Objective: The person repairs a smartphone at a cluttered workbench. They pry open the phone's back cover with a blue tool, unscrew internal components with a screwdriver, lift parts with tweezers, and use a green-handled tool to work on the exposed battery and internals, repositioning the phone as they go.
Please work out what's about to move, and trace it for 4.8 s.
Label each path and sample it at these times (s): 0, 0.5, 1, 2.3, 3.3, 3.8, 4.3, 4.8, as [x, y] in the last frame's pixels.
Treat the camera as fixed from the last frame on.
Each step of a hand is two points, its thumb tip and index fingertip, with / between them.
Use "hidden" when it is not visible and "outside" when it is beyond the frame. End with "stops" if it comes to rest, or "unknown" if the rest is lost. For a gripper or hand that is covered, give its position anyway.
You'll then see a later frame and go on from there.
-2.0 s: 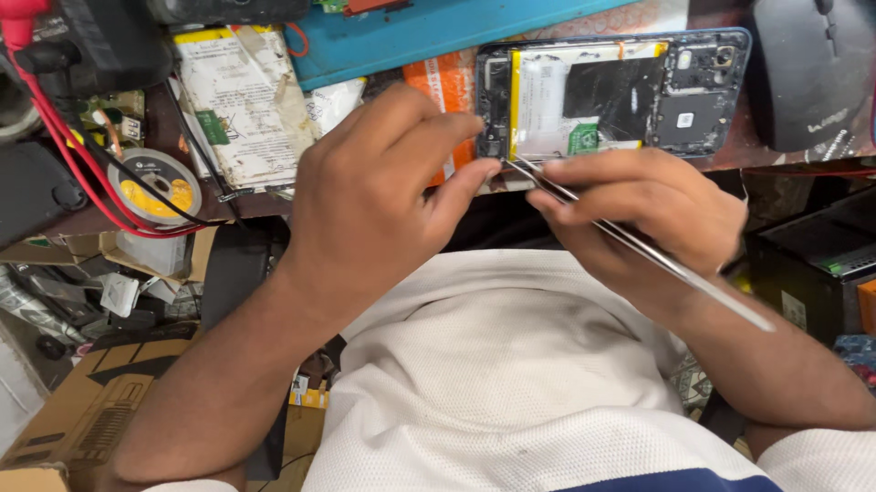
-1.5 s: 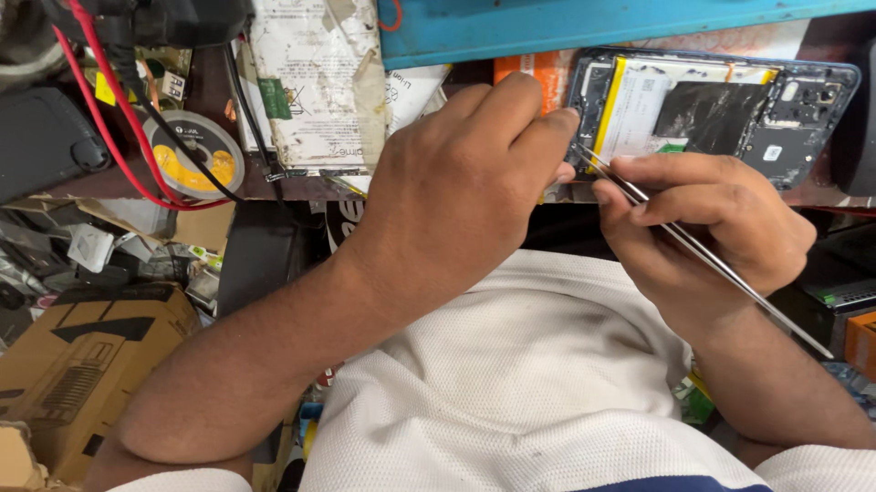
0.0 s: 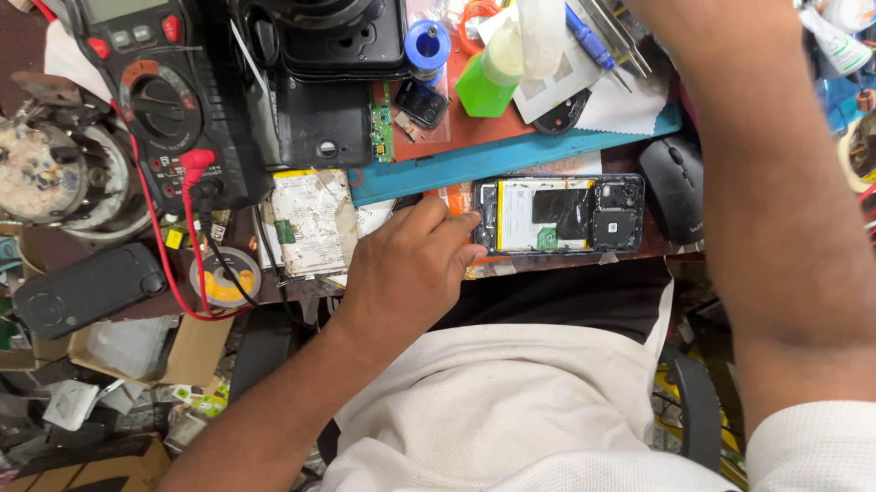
green-handled pry tool: hidden hidden [587, 292] [595, 287] [585, 289] [585, 289] [586, 298] [621, 288]
left hand: [483, 258]/[476, 221] [481, 258]/[474, 221] [483, 257]/[474, 219] [484, 253]/[473, 216] [480, 243]/[477, 241] [485, 238]/[477, 234] [425, 140]/[410, 138] [436, 117]/[405, 119]

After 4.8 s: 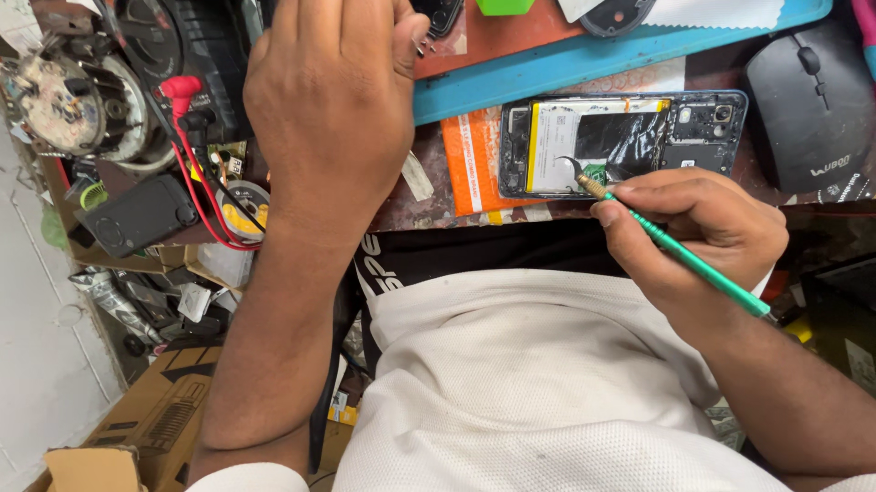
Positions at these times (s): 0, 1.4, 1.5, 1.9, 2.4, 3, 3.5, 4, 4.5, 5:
green-handled pry tool: [671, 245] [629, 256] [627, 256] [627, 254] [609, 265] [617, 261] [635, 248] [632, 248] [626, 258] [642, 252]
left hand: [426, 20]/[389, 26] [514, 197]/[504, 181] [512, 197]/[505, 178] [513, 198]/[509, 179] [513, 193]/[506, 180] [508, 200]/[500, 195] [516, 192]/[507, 195] [510, 194]/[506, 188] [504, 180]/[508, 178] [516, 186]/[512, 187]
right hand: [610, 204]/[628, 200] [569, 219]/[587, 211] [570, 220]/[586, 211] [568, 224]/[584, 211] [556, 222]/[575, 217] [567, 224]/[581, 221] [576, 219]/[582, 222] [572, 219]/[578, 216] [569, 227]/[586, 217] [579, 227]/[595, 217]

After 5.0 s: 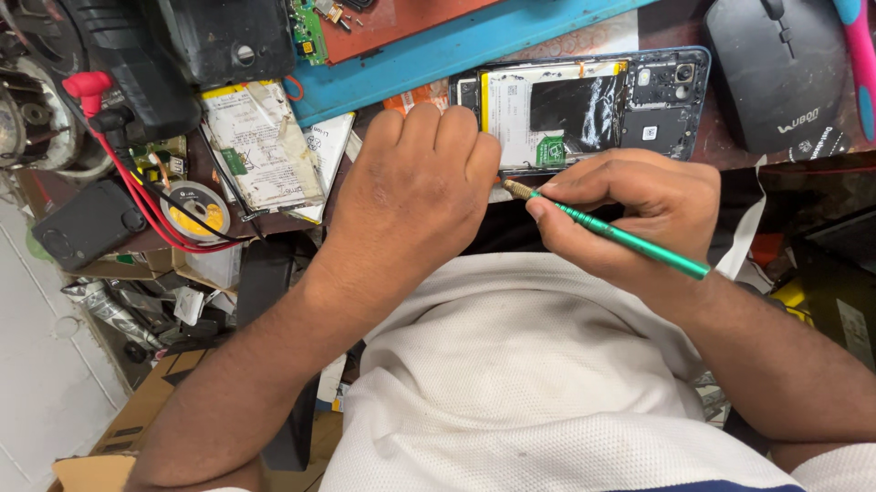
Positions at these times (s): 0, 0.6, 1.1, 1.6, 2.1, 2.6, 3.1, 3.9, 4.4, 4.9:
opened smartphone with exposed battery: [580, 111] [580, 113] [581, 116] [581, 116] [581, 116] [581, 116] [569, 120] [510, 129] stops
green-handled pry tool: [605, 228] [607, 233] [621, 216] [651, 205] [653, 204] [704, 201] [815, 270] [670, 244] [655, 249] [659, 250]
left hand: [469, 165]/[463, 167] [475, 172]/[469, 169] [474, 179]/[462, 169] [455, 163]/[436, 152] [319, 38]/[308, 19] [281, 31]/[281, 29] [567, 199]/[573, 106] [534, 175]/[545, 147] [530, 170]/[551, 135] [550, 186]/[553, 136]
right hand: [538, 205]/[554, 193] [544, 205]/[557, 199] [548, 200]/[563, 191] [581, 176]/[590, 179] [585, 176]/[590, 175] [641, 170]/[650, 169] [767, 224]/[783, 212] [614, 205]/[638, 199] [608, 206]/[628, 206] [610, 210]/[627, 200]

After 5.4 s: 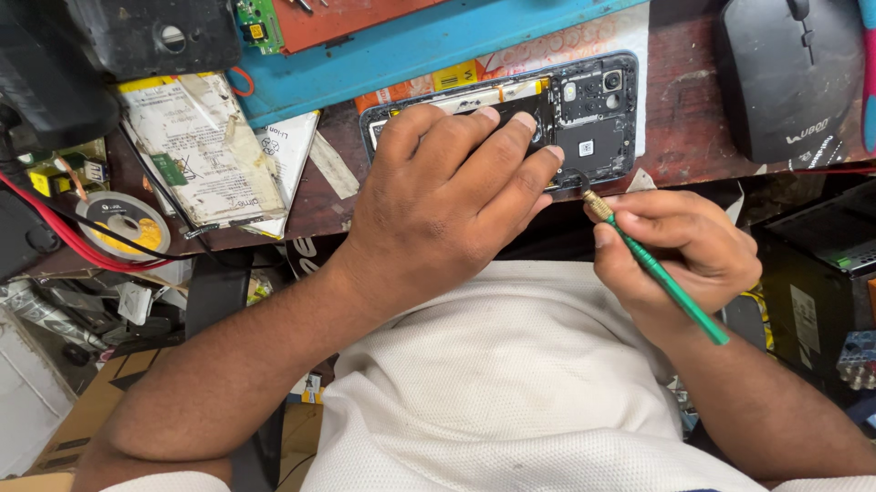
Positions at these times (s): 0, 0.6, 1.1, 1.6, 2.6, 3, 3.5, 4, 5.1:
green-handled pry tool: [653, 267] [640, 271] stops
left hand: [540, 203]/[547, 152] [542, 200]/[546, 152] [541, 199]/[552, 150] [524, 188]/[551, 146] [532, 191]/[550, 147] [538, 196]/[549, 150] [534, 195]/[548, 149] [530, 199]/[550, 151] [526, 200]/[548, 152]

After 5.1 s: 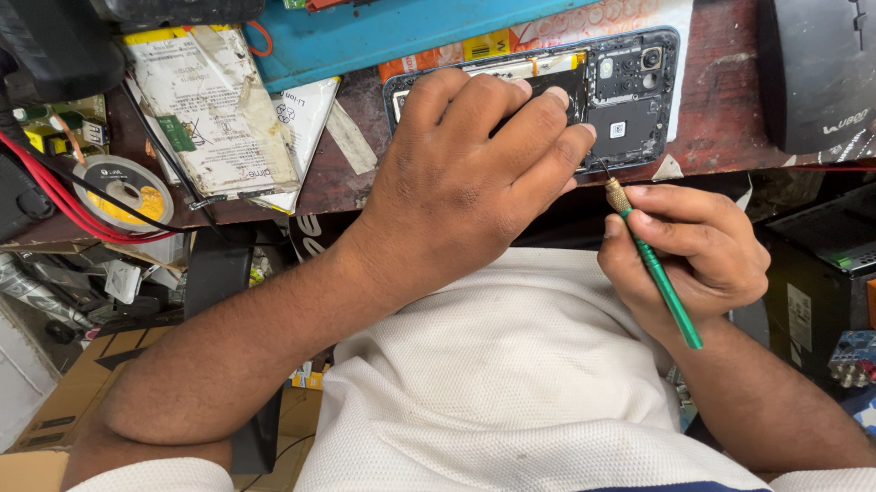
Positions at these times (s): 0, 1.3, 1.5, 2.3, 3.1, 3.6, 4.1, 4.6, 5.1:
green-handled pry tool: [653, 262] [654, 260] [651, 260] [654, 261] [670, 252] [666, 256] [666, 258] [663, 257] [668, 250]

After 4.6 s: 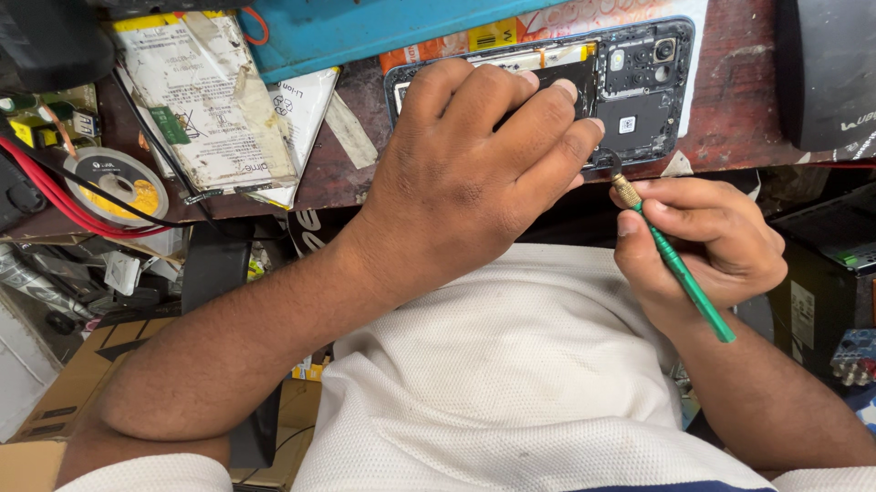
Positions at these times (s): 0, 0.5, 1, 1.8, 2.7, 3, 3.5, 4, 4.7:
opened smartphone with exposed battery: [539, 101] [539, 104] [540, 107] [543, 110] [551, 116] [555, 120] [555, 120] [555, 120] [535, 114]
green-handled pry tool: [671, 256] [675, 249] [681, 244] [663, 244] [687, 244] [717, 249] [727, 246] [719, 242] [718, 245]
left hand: [561, 184]/[581, 130] [564, 189]/[593, 126] [568, 188]/[585, 133] [586, 178]/[587, 137] [592, 157]/[576, 158] [525, 132]/[522, 107] outside outside [668, 148]/[655, 149]
right hand: [628, 205]/[648, 209] [627, 202]/[645, 207] [630, 202]/[647, 205] [614, 210]/[630, 203] [636, 204]/[648, 203] [664, 203]/[676, 208] [682, 186]/[704, 193] [676, 184]/[692, 196] [672, 188]/[694, 194]

